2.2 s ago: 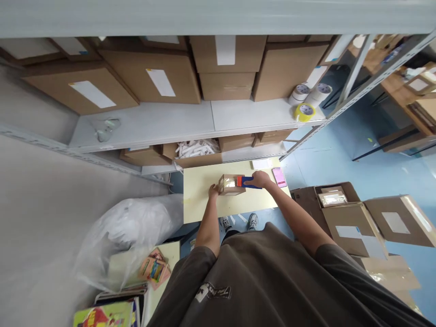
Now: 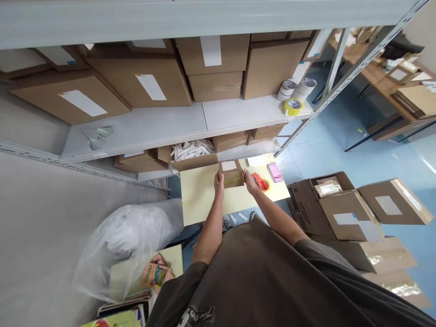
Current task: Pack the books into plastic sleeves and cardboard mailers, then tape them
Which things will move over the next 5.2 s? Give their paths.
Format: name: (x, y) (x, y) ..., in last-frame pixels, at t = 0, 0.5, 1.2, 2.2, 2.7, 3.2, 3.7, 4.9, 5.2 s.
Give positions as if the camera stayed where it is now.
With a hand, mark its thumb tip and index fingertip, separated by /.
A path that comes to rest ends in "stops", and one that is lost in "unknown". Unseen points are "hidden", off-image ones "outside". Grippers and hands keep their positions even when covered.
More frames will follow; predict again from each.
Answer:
white adhesive label: hidden hidden (253, 159) (248, 160) (236, 161) (238, 163) (227, 158) stops
left hand: (223, 174)/(220, 171) (231, 188)/(228, 180) (251, 162)/(249, 161) (244, 158)/(240, 163) (231, 161)/(229, 163) (233, 162)/(231, 166) (225, 162)/(221, 163) (227, 162)/(224, 161) (229, 163)/(226, 162)

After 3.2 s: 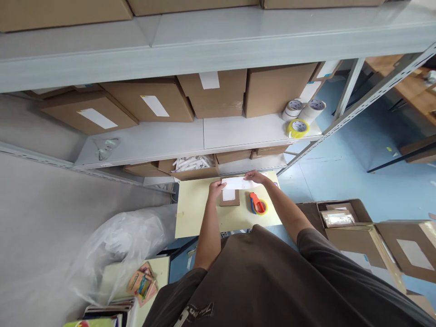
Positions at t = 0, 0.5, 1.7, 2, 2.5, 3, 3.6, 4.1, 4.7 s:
white adhesive label: (233, 183) (222, 177) (213, 181) (215, 183) (226, 195) (228, 194) (229, 195) (233, 193) (233, 191)
strip of white labels: (249, 183) (254, 179) (258, 179) stops
left hand: (228, 182)/(226, 185) (218, 182)/(216, 181) (216, 187)/(215, 183) (218, 187)/(217, 184) (230, 198)/(229, 194) (227, 199)/(227, 196) (228, 198)/(228, 197) (232, 198)/(232, 195) (234, 195)/(234, 192)
right hand: (243, 179)/(247, 180) (252, 178)/(254, 177) (225, 193)/(227, 195) (226, 193)/(229, 195) (228, 196)/(229, 197) (226, 199)/(226, 200) (226, 199)/(228, 201) (230, 198)/(232, 201) (235, 197)/(236, 198)

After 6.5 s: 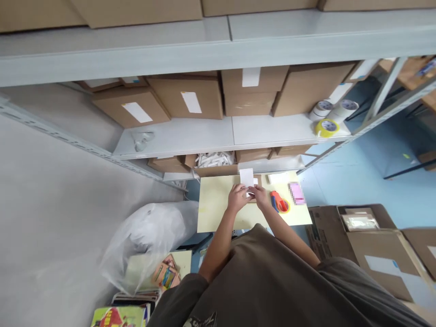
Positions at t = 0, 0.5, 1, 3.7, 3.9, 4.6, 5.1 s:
small cardboard mailer box: (254, 184) (254, 184) (254, 184) (375, 244) (420, 287) outside outside
white adhesive label: (247, 179) (259, 189) (257, 190) hidden hidden hidden hidden
left hand: (252, 193)/(249, 190) (258, 193)/(257, 198) (255, 194)/(254, 197) (370, 256)/(368, 244) (427, 301)/(423, 288) outside (402, 242)/(397, 234)
right hand: (246, 185)/(246, 190) (264, 193)/(264, 194) (260, 196)/(263, 193) (391, 276)/(397, 268) outside outside outside

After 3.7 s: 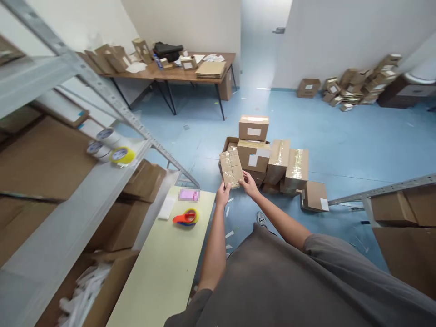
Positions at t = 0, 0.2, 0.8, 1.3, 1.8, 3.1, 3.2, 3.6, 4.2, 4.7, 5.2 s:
small cardboard mailer box: (232, 168) (259, 157) (284, 150) (284, 150) (284, 150) (284, 150) (284, 150) (284, 150) hidden hidden hidden
orange and blue tape dispenser: (186, 218) (186, 218) (186, 218) (186, 218) (186, 218) (186, 219) (182, 220) (153, 230) (124, 250) (105, 212) (95, 198)
left hand: (229, 183)/(226, 176) (257, 165)/(254, 160) (270, 144)/(265, 143) (228, 157)/(227, 155) (157, 244)/(152, 239) (170, 242)/(169, 238) (163, 242)/(163, 238) (124, 249)/(124, 244) (87, 278)/(94, 270) (71, 247)/(50, 257) (81, 253)/(77, 251)
right hand: (239, 180)/(240, 170) (266, 164)/(268, 157) (290, 146)/(291, 144) (242, 148)/(239, 145) (176, 212)/(174, 206) (192, 223)/(189, 218) unknown

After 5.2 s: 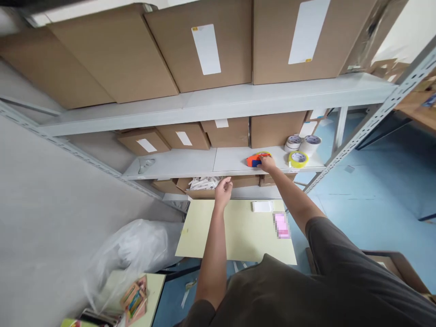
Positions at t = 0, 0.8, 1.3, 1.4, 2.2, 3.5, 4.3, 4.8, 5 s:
small orange picture book: (134, 299) (134, 299) (134, 299) (134, 299) (134, 299) (134, 299) (143, 298) (135, 309) (112, 317)
left hand: (230, 182)/(230, 178) (226, 202)/(224, 194) (195, 224)/(194, 217) (184, 231)/(183, 224) outside outside (142, 313)/(142, 309) (126, 324)/(130, 323) outside
right hand: (258, 165)/(258, 159) (246, 194)/(245, 188) (218, 209)/(217, 200) (205, 215)/(205, 205) outside (99, 324)/(93, 316) (152, 302)/(146, 300) (142, 306)/(145, 292) (119, 314)/(125, 299)

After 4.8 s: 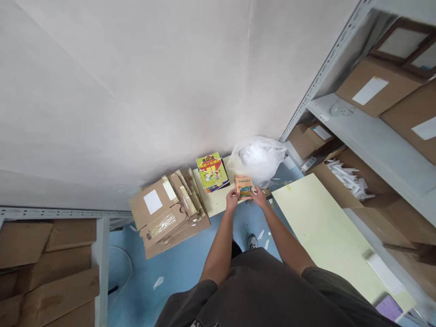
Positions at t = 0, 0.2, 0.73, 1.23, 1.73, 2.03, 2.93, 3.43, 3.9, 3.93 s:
small orange picture book: (244, 187) (248, 181) (275, 176) (262, 167) (247, 172) (248, 172) (254, 151) (353, 198) (401, 225) (400, 224)
small salmon-pink book: hidden hidden hidden (243, 183) (243, 187) (244, 196) (211, 170) stops
left hand: (241, 190)/(239, 190) (245, 187)/(240, 183) (266, 180)/(262, 173) (243, 190)/(241, 188) (241, 189)/(237, 188) (241, 197)/(237, 197) (256, 161)/(253, 154) (345, 195)/(345, 187) (392, 233)/(391, 218) (396, 235)/(395, 220)
right hand: (249, 191)/(250, 185) (256, 187)/(256, 181) (284, 186)/(286, 179) (268, 175)/(270, 170) (252, 178)/(254, 175) (254, 177)/(256, 173) (259, 163)/(262, 158) (361, 211)/(365, 202) (398, 240)/(403, 228) (394, 239)/(400, 226)

